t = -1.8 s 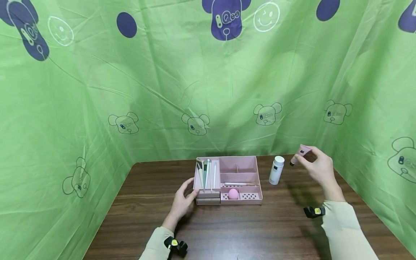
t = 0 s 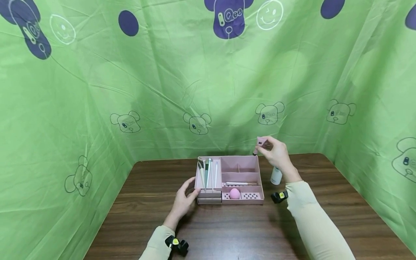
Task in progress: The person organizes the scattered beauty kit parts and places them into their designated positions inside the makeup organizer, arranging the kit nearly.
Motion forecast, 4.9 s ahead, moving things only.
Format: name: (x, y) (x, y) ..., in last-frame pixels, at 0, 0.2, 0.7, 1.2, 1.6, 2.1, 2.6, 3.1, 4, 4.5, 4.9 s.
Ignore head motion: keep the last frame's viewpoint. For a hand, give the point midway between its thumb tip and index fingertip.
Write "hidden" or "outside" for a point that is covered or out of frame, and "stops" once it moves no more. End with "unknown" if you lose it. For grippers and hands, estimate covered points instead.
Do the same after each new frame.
small pink cosmetic tube with black cap: (259, 144) (254, 145) (244, 151) (238, 155) (237, 159) (236, 164) stops
right hand: (258, 144) (253, 145) (243, 150) (236, 154) (235, 157) (235, 165) (235, 168) (235, 165) (242, 160) (254, 153) (263, 152)

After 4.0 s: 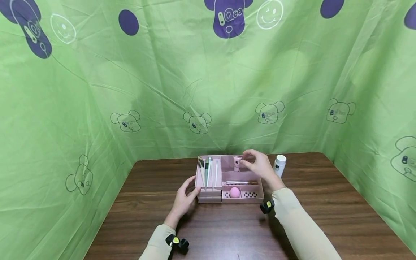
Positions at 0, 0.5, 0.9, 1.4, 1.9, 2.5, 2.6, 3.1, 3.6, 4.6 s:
right hand: (242, 159) (254, 152) (263, 151) (274, 150) (280, 151) (283, 156) (283, 156) (282, 158) (280, 162) (279, 157)

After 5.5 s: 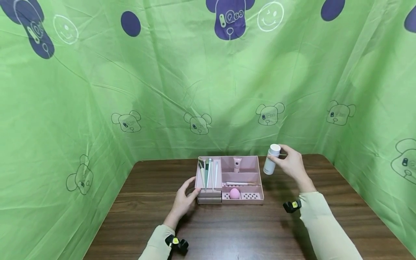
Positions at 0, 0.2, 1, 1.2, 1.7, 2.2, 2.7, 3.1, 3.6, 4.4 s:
white cylindrical bottle: (272, 160) (269, 158) (266, 157) (265, 157) (260, 157) (256, 158) (254, 159) (254, 159) (254, 158) (253, 162)
right hand: (273, 151) (271, 150) (266, 149) (265, 148) (260, 148) (256, 149) (254, 152) (254, 151) (253, 149) (253, 154)

